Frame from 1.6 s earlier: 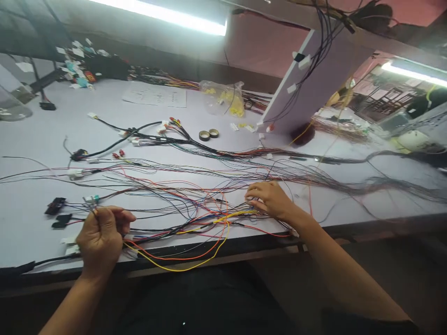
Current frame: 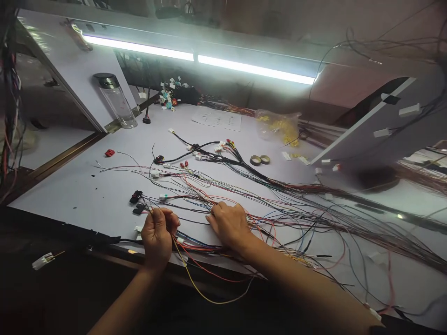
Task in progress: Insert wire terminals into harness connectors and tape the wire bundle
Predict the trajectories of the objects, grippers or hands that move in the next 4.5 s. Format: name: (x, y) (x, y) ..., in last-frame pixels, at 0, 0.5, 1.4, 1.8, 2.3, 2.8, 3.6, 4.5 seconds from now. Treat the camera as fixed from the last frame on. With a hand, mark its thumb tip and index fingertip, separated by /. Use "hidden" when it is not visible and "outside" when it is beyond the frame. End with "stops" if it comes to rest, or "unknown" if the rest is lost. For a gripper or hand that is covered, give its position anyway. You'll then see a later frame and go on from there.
bundle of multicolored wires with terminals: (192, 248) (196, 248) (202, 250) (200, 251) (192, 249) (191, 245) (188, 241) (188, 253)
left hand: (158, 211)/(169, 214) (163, 211)/(172, 214) (187, 201)/(194, 209) (187, 198)/(198, 206) (186, 201)/(197, 207) (184, 200)/(196, 207) (168, 189)/(180, 197) (177, 209)/(184, 213)
right hand: (210, 216)/(215, 215) (223, 229)/(224, 229) (229, 233)/(230, 237) (217, 226)/(220, 225) (210, 221)/(211, 223) (210, 215)/(210, 216) unknown

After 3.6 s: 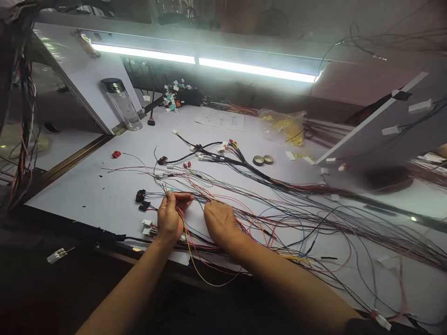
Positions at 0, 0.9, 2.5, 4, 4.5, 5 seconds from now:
bundle of multicolored wires with terminals: (190, 240) (189, 252) (214, 240) (182, 230) (168, 233) (152, 236)
left hand: (170, 189)/(182, 196) (179, 208)/(186, 213) (207, 202)/(218, 205) unknown

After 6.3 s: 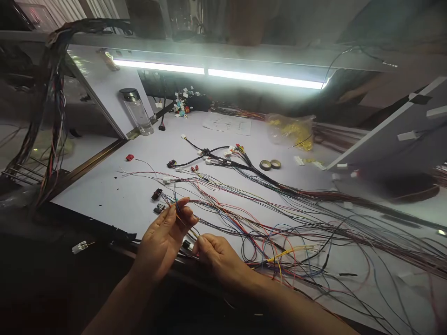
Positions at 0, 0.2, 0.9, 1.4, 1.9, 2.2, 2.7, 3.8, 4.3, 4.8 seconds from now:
bundle of multicolored wires with terminals: (192, 235) (191, 239) (195, 240) (180, 239) (185, 250) (182, 248) (180, 237) (189, 245) (191, 240) (194, 241)
left hand: (175, 208)/(186, 201) (182, 210)/(189, 208) (194, 226)/(202, 225) (169, 221)/(172, 225) (172, 233)/(173, 233) (163, 229)/(163, 231) unknown
right hand: (197, 234)/(194, 256) (197, 242)/(193, 264) (194, 218)/(192, 226) (181, 247)/(178, 233) (194, 254)/(195, 267) (198, 263)/(198, 278) (234, 254)/(233, 260) (222, 253)/(218, 227) (189, 245)/(181, 235) (198, 245)/(193, 252)

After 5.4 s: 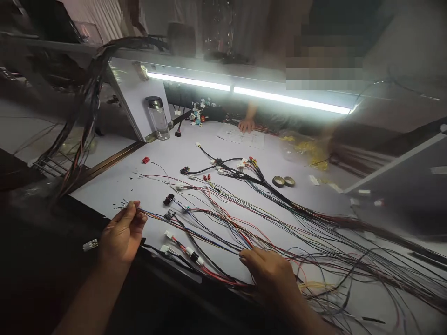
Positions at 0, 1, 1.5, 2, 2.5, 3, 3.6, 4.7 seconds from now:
bundle of multicolored wires with terminals: (189, 233) (177, 232) (181, 233) (185, 234) (187, 240) (182, 248) (195, 245) (171, 245)
left hand: (135, 205)/(135, 204) (170, 215)/(170, 211) (174, 223)/(175, 218) (179, 225)/(179, 219) (187, 230)/(185, 222) (163, 216)/(159, 214) (140, 215)/(136, 214) (167, 239)/(169, 233)
right hand: (246, 259)/(244, 262) (176, 235)/(173, 250) (183, 239)/(180, 259) (186, 240)/(183, 259) (186, 243)/(186, 265) (202, 282)/(199, 284) (268, 271)/(264, 273) (173, 248)/(171, 267)

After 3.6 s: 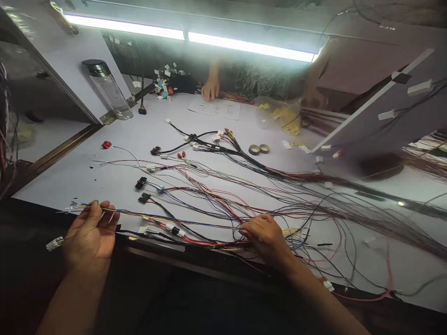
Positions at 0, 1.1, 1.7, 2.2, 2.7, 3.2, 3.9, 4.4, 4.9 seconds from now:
bundle of multicolored wires with terminals: (171, 221) (139, 226) (156, 230) (160, 227) (165, 212) (161, 212) (153, 217) (160, 230) (162, 229)
left hand: (104, 205)/(98, 204) (133, 222)/(140, 216) (132, 210)/(135, 210) (136, 204)/(139, 203) (141, 188)/(146, 186) (128, 186)/(132, 183) (112, 191)/(109, 188) (120, 202)/(118, 199) (122, 203)/(119, 201)
right hand: (243, 229)/(241, 232) (136, 228)/(142, 246) (167, 182)/(172, 176) (178, 177)/(178, 177) (181, 192)/(181, 196) (192, 204)/(193, 210) (206, 218)/(209, 223) (203, 170)/(205, 172) (215, 172)/(210, 172)

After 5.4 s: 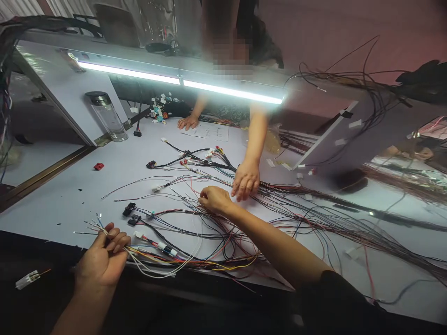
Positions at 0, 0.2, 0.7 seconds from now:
left hand: (114, 231)/(111, 228) (115, 232)/(112, 229) (120, 225)/(120, 223)

